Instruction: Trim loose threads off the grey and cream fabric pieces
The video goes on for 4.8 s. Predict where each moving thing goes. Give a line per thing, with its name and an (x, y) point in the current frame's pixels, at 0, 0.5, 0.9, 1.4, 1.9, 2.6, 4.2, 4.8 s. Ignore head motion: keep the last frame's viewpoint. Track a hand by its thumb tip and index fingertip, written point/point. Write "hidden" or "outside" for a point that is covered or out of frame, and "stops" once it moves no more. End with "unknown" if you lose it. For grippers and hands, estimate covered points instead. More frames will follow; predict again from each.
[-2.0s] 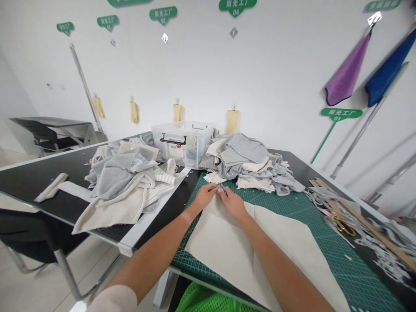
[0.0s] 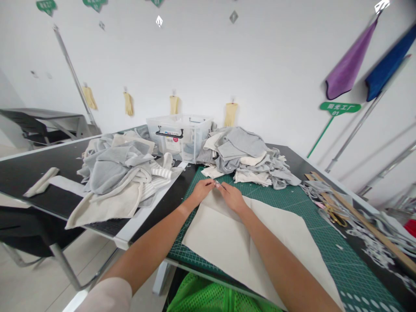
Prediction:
cream rectangular fabric piece: (250, 238) (250, 238) (250, 238) (250, 238) (250, 238) (250, 239) (238, 228) (236, 224)
small blue thread snips: (220, 185) (219, 185) (220, 186) (219, 184) (219, 185) hidden (286, 195) (286, 198)
left hand: (216, 184)/(216, 188) (215, 184)/(215, 188) (216, 184)/(216, 188) (215, 182)/(217, 187) (214, 184)/(214, 188) (217, 182)/(218, 186) (253, 200)/(255, 196) (269, 201)/(267, 198)
right hand: (218, 185)/(221, 192) (218, 185)/(220, 191) (218, 186)/(220, 191) (218, 185)/(220, 190) (217, 186)/(220, 190) (223, 181)/(224, 191) (283, 194)/(290, 206) (286, 197)/(295, 210)

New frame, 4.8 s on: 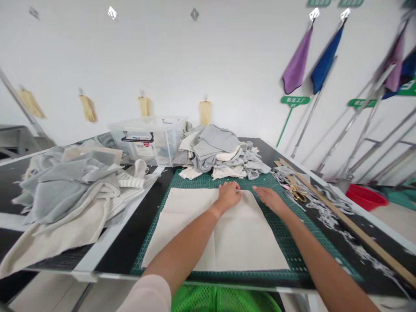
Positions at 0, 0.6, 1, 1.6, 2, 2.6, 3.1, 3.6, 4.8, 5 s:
left hand: (242, 193)/(240, 190) (250, 189)/(251, 187) (249, 188)/(250, 188) (248, 187)/(249, 188) (248, 188)/(250, 189) (248, 189)/(249, 191) (248, 189)/(250, 190) (247, 189)/(249, 190) (247, 189)/(247, 193) (247, 189)/(247, 193)
right hand: (255, 187)/(263, 197) (255, 186)/(261, 197) (255, 187)/(261, 197) (254, 189)/(261, 197) (255, 189)/(261, 198) (253, 190)/(258, 199) (253, 189)/(255, 198) stops

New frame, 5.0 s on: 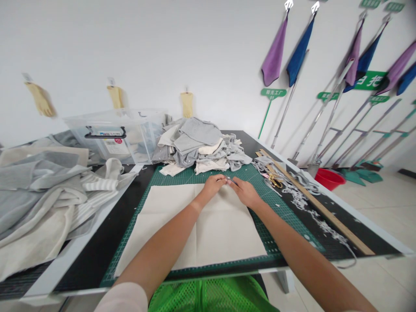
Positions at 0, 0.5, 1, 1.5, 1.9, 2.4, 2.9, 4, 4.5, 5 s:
cream rectangular fabric piece: (197, 217) (197, 217) (197, 217) (197, 216) (196, 216) (188, 219) (184, 223) (190, 232) (186, 235) (205, 234)
small blue thread snips: (231, 181) (231, 181) (231, 182) (236, 179) (240, 178) (237, 184) (239, 189) (245, 186) (245, 186) (243, 176)
left hand: (227, 180)/(227, 184) (226, 180)/(228, 182) (226, 180)/(228, 182) (227, 179)/(229, 180) (225, 185)/(224, 182) (194, 187)/(194, 183) (175, 195)/(170, 189) (164, 205)/(162, 208) (160, 208)/(156, 214) (163, 241)/(157, 247)
right hand: (230, 182)/(234, 187) (230, 182)/(235, 189) (229, 182)/(233, 189) (235, 175)/(237, 184) (233, 179)/(236, 184) (232, 185)/(235, 191) (230, 193)/(238, 197) (239, 195)/(244, 192) (239, 196)/(245, 194) (240, 184)/(244, 183)

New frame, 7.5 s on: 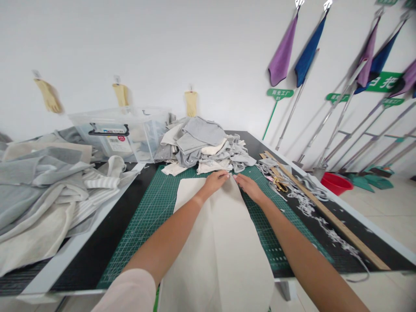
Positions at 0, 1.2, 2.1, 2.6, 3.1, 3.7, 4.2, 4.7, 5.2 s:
cream rectangular fabric piece: (214, 230) (214, 229) (215, 230) (215, 230) (214, 229) (213, 226) (198, 217) (182, 224) (188, 223)
small blue thread snips: (236, 176) (233, 179) (232, 178) (232, 178) (234, 177) (237, 184) (245, 200) (238, 192) (237, 179)
left hand: (230, 176)/(231, 176) (229, 177)/(229, 179) (228, 176)/(229, 180) (228, 176)/(229, 181) (228, 175)/(230, 177) (212, 171)/(212, 168) (173, 166)/(172, 169) unknown
right hand: (235, 176)/(240, 184) (233, 178)/(236, 185) (231, 179)/(233, 184) (231, 179)/(233, 184) (233, 177)/(233, 184) (231, 188)/(238, 193) (245, 213)/(249, 212) (236, 200)/(245, 202) (229, 183)/(231, 181)

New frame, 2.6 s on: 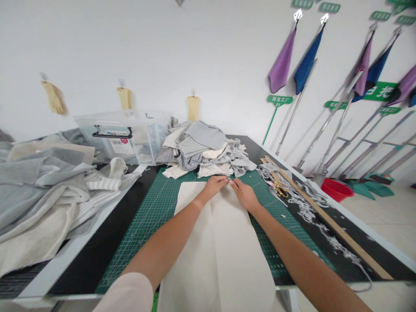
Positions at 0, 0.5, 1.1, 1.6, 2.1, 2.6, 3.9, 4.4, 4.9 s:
cream rectangular fabric piece: (215, 234) (215, 233) (214, 231) (198, 221) (183, 228) (189, 226) (193, 226) stops
small blue thread snips: (233, 182) (235, 181) (238, 188) (245, 204) (238, 196) (238, 183) (232, 182) stops
left hand: (229, 180)/(229, 185) (228, 179)/(230, 181) (213, 175)/(213, 172) (174, 169)/(174, 172) unknown
right hand: (232, 183)/(234, 188) (234, 181)/(234, 188) (232, 192)/(238, 197) (246, 218)/(250, 217) (237, 204)/(245, 206) (230, 187)/(232, 185) (232, 180)/(234, 189) unknown

